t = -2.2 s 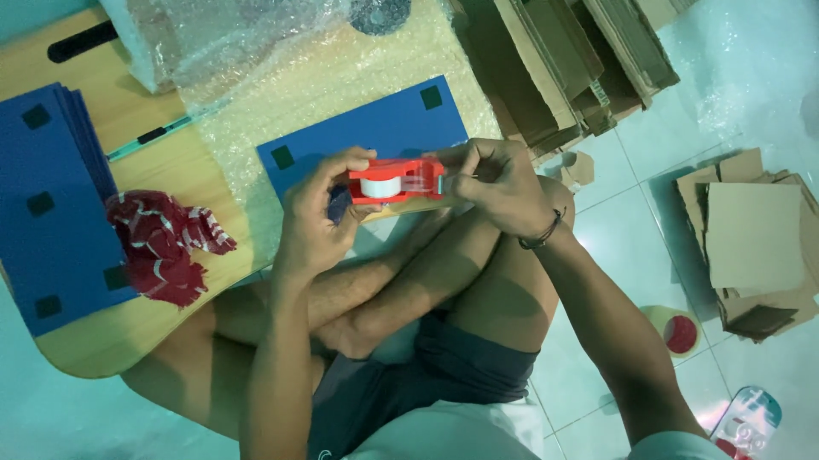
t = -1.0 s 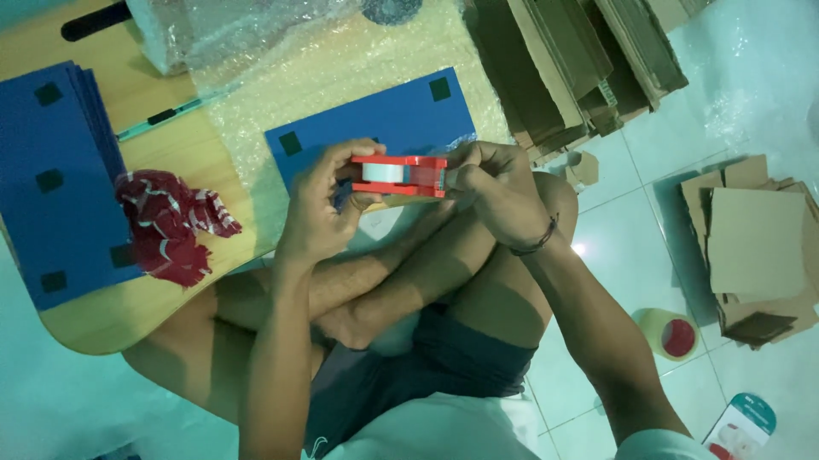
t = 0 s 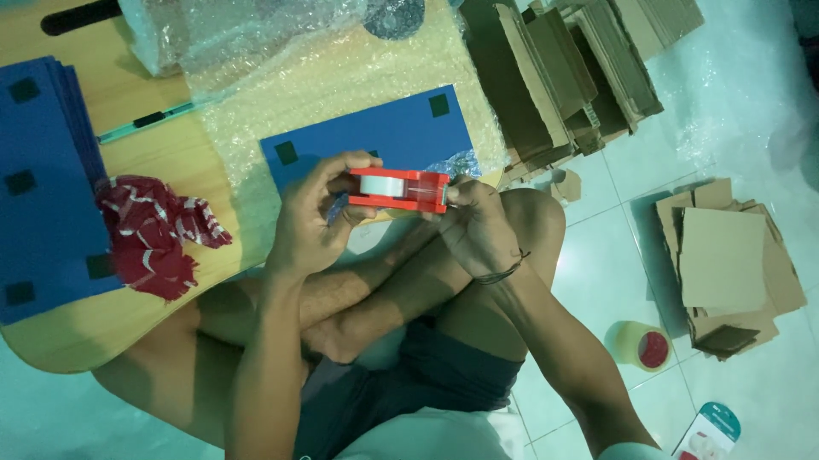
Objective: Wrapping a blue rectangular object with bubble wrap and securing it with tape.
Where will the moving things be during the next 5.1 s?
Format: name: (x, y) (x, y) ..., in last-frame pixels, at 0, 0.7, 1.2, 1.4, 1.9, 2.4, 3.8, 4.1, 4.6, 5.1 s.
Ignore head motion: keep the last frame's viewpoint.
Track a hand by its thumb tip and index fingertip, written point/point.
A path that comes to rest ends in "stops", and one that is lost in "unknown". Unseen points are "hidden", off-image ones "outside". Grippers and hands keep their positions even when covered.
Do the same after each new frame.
red tape dispenser: (398, 189) (373, 174) (349, 143) (333, 131) (189, 153) (265, 162) (170, 169) stops
piece of clear tape: hidden hidden (416, 134) (405, 126) (411, 134) (410, 129) (416, 151) (390, 143) (366, 214) (367, 214)
left hand: (378, 209)/(366, 157) (348, 204)/(335, 149) (328, 179)/(308, 124) (299, 162)/(291, 120) (179, 189)/(132, 141) (286, 177)/(234, 123) (416, 150)/(411, 152) (370, 133)/(374, 142) (349, 209)/(343, 223) (357, 203)/(338, 204)
right hand: (455, 193)/(463, 204) (514, 158)/(502, 162) (400, 195)/(422, 139) (394, 195)/(413, 139) (407, 210)/(420, 139) (407, 201)/(422, 138) (416, 197)/(420, 155) (419, 193)/(421, 150) (389, 202)/(403, 161) (387, 200)/(403, 162)

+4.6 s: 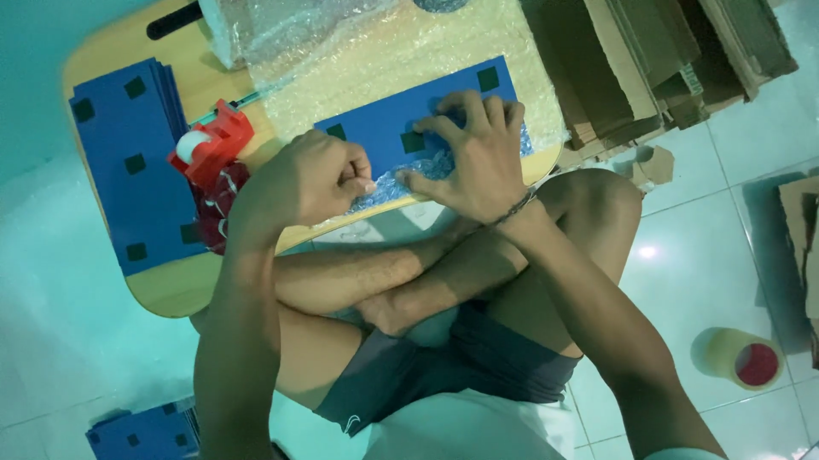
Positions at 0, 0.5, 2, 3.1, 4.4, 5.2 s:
red tape dispenser: (211, 143) (211, 143) (211, 143) (211, 143) (214, 134) (333, 159)
left hand: (359, 181)/(352, 195) (375, 175)/(353, 175) (357, 157)/(351, 137) (363, 138)/(352, 130) (229, 152)/(193, 123) (326, 176)/(337, 152)
right hand: (403, 174)/(420, 132) (399, 173)/(418, 133) (401, 177)/(419, 120) (389, 169)/(412, 118) (423, 127)/(430, 98) (353, 187)/(362, 162)

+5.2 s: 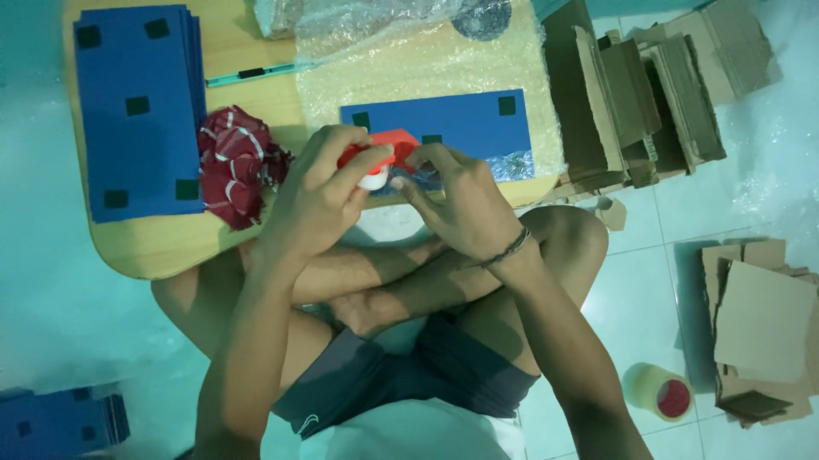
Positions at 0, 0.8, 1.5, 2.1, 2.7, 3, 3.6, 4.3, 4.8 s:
red tape dispenser: (380, 155) (383, 172) (395, 184) (397, 192) (403, 191) (407, 192) (308, 127) (253, 95) (275, 103)
piece of clear tape: hidden hidden hidden hidden hidden hidden (487, 178) (493, 191) (465, 202)
left hand: (363, 170)/(390, 149) (379, 186)/(390, 153) (389, 200)/(398, 163) (395, 210)/(401, 168) (406, 218)/(399, 166) (410, 221)/(402, 170) (325, 157)/(290, 100) (278, 103)/(215, 50) (464, 196)/(460, 196)
right hand: (401, 183)/(412, 163) (447, 187)/(452, 192) (453, 195)/(457, 199) (453, 200)/(458, 206) (455, 196)/(455, 203) (459, 195)/(454, 203) (497, 181)/(490, 177) (494, 202)/(496, 186) (456, 218)/(459, 206)

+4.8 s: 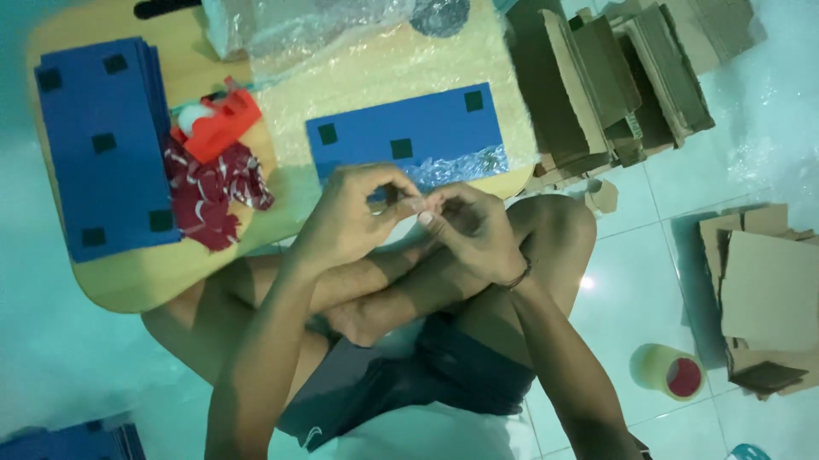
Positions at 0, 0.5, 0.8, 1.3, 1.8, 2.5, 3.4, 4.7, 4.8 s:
piece of clear tape: (425, 204) (411, 180) (414, 180) (412, 180) (404, 179) (401, 170) hidden hidden hidden
left hand: (418, 201)/(415, 201) (405, 181)/(405, 187) (408, 180)/(406, 175) (405, 178)/(406, 171) (396, 185)/(381, 150) (388, 173)/(381, 140) (404, 160)/(386, 133) (379, 147)/(358, 144) (317, 134)/(282, 123)
right hand: (422, 220)/(424, 208) (432, 185)/(438, 156) (424, 177)/(428, 152) (423, 176)/(427, 152) (426, 180)/(429, 149) (422, 182)/(426, 150) (423, 180)/(425, 145) (430, 166)/(437, 139) (443, 159)/(448, 142)

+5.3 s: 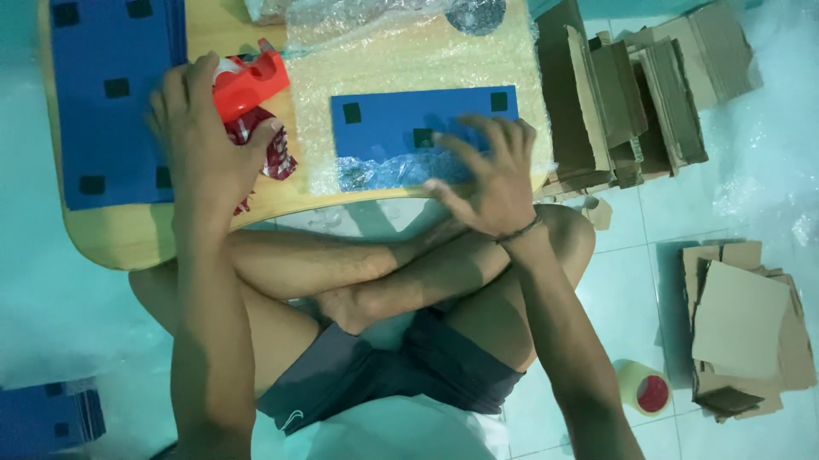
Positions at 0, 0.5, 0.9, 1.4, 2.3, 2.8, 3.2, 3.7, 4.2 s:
red tape dispenser: (246, 84) (254, 83) (260, 102) (257, 115) (404, 212) (407, 204) (409, 214) stops
left hand: (271, 127)/(218, 58) (281, 128)/(223, 54) (276, 133)/(231, 72) (258, 133)/(238, 107) (400, 247)/(413, 233) (410, 237)/(407, 214) (383, 222)/(394, 205) (367, 225)/(391, 197) (379, 232)/(389, 200)
right hand: (422, 184)/(434, 134) (406, 204)/(424, 147) (411, 207)/(433, 153) (434, 189)/(456, 161) (431, 229)/(438, 218) (453, 246)/(448, 241) (455, 242)/(455, 230) (459, 245)/(461, 186) (464, 240)/(449, 216)

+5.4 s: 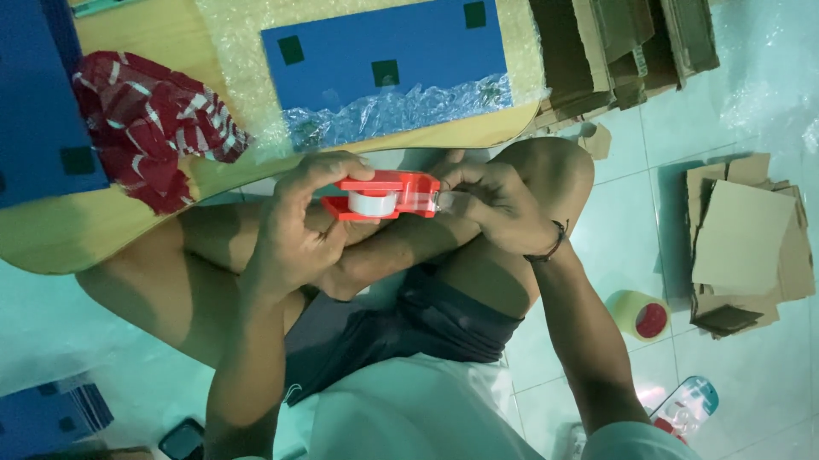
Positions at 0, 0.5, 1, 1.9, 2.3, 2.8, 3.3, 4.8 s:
red tape dispenser: (383, 195) (390, 200) (388, 198) (391, 198) (393, 199) (394, 203) (399, 218) (117, 108)
left hand: (369, 216)/(344, 167) (379, 224)/(340, 169) (381, 222)/(334, 172) (380, 224)/(320, 161) (381, 222)/(331, 154) (379, 226)/(325, 154) (385, 243)/(334, 187) (215, 132)/(113, 136)
right hand: (450, 202)/(436, 199) (458, 207)/(448, 204) (453, 207)/(450, 204) (456, 202)/(446, 200) (460, 203)/(450, 211) (459, 205)/(446, 209) (460, 215)/(453, 219) (471, 197)/(476, 171)

